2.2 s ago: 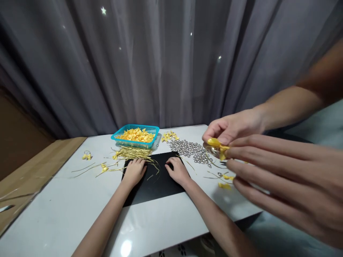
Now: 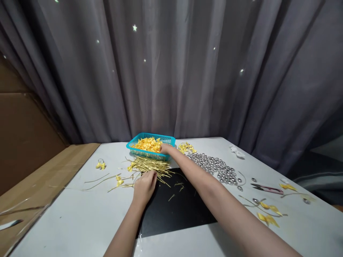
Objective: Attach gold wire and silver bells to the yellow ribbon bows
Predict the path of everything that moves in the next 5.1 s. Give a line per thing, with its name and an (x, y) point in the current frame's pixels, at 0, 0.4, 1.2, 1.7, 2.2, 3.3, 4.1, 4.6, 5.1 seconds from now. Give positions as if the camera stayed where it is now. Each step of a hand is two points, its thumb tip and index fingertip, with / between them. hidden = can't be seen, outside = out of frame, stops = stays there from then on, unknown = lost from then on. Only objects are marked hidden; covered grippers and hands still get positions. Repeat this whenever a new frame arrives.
yellow ribbon bow: hidden hidden (173, 181) (171, 182) (173, 184) (177, 188) (178, 192) (177, 189) (177, 192)
left hand: (155, 174)/(156, 176) (155, 175)/(156, 177) (173, 181)/(171, 181) (173, 180)/(170, 176) (173, 179)/(170, 184) (175, 186)/(174, 188) (177, 188)/(176, 190) (175, 186)/(174, 186) (178, 188)/(173, 185)
right hand: (157, 149)/(158, 147) (157, 145)/(159, 144) (173, 184)/(175, 193) (177, 183)/(175, 183) (177, 181)/(176, 181) (179, 183)/(181, 184) (178, 191)/(180, 191) (179, 183)/(180, 187) (178, 194)/(179, 195)

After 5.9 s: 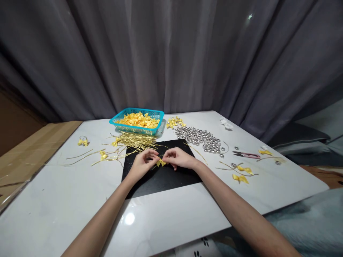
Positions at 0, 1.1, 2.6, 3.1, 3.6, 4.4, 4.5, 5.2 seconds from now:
left hand: (161, 158)/(157, 155) (163, 157)/(160, 159) (25, 162)/(22, 166) (19, 161)/(19, 164) unknown
right hand: (161, 161)/(164, 163) (161, 156)/(166, 162) (158, 151)/(163, 159) (159, 151)/(163, 159) (159, 151)/(163, 158) (155, 211)/(157, 210) (167, 205)/(170, 204) (216, 152)/(219, 155)

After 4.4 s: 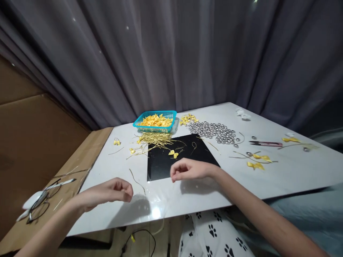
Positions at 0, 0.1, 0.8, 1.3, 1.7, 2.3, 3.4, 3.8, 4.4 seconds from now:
long thin gold thread: hidden hidden (175, 170) (177, 174) (180, 168) (182, 168) stops
left hand: (131, 199)/(125, 200) (133, 198)/(127, 201) (139, 161)/(138, 165) (162, 171)/(167, 172) (167, 155)/(167, 151) (174, 150)/(170, 151) (183, 156)/(180, 156) (179, 154)/(178, 153) (178, 152)/(175, 153)
right hand: (173, 180)/(174, 182) (181, 178)/(184, 179) (224, 142)/(227, 144) (171, 168)/(168, 167) (177, 149)/(177, 151) (182, 144)/(181, 146) (181, 143)/(180, 145) (185, 147)/(180, 144) (184, 151)/(180, 152)

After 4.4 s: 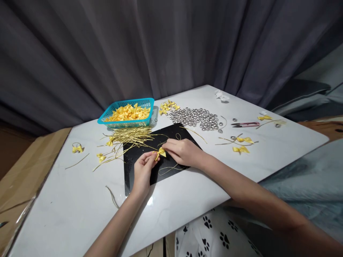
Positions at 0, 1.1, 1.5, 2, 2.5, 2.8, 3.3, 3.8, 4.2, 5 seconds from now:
yellow ribbon bow: (160, 153) (159, 151) (160, 152) (158, 151) (154, 152) (155, 151) (154, 152) (154, 151) (156, 152) (147, 150)
long thin gold thread: (169, 168) (168, 169) (167, 170) (166, 171) (163, 172) (163, 172) (163, 171) (164, 171) (164, 171) (168, 167)
left hand: (159, 152)/(156, 153) (160, 153)/(157, 153) (160, 154)/(157, 153) (159, 153)/(156, 152) (155, 158)/(155, 155) (157, 160)/(156, 157) (154, 155)/(154, 156) (154, 155)/(156, 155) (153, 159)/(157, 156) (147, 151)/(148, 156)
right hand: (167, 150)/(163, 151) (167, 153)/(165, 155) (168, 155)/(164, 157) (168, 157)/(161, 157) (164, 154)/(158, 154) (162, 155)/(157, 155) (159, 158)/(158, 157) (161, 154)/(160, 157) (161, 156)/(158, 158) (167, 144)/(162, 146)

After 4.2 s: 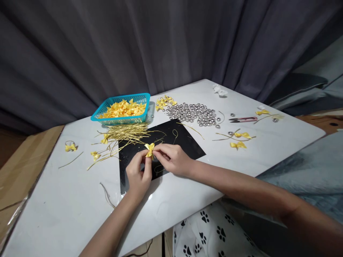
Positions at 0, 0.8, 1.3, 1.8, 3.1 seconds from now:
yellow ribbon bow: (150, 149) (141, 147) (155, 152) (156, 150) (151, 155)
left hand: (148, 156)/(152, 154) (142, 149)/(142, 153) (155, 152)/(148, 154) (156, 153)/(153, 152) (158, 155)/(151, 149)
right hand: (156, 153)/(152, 156) (162, 141)/(158, 143) (160, 143)/(156, 140) (158, 143)/(156, 142) (155, 149)/(154, 149)

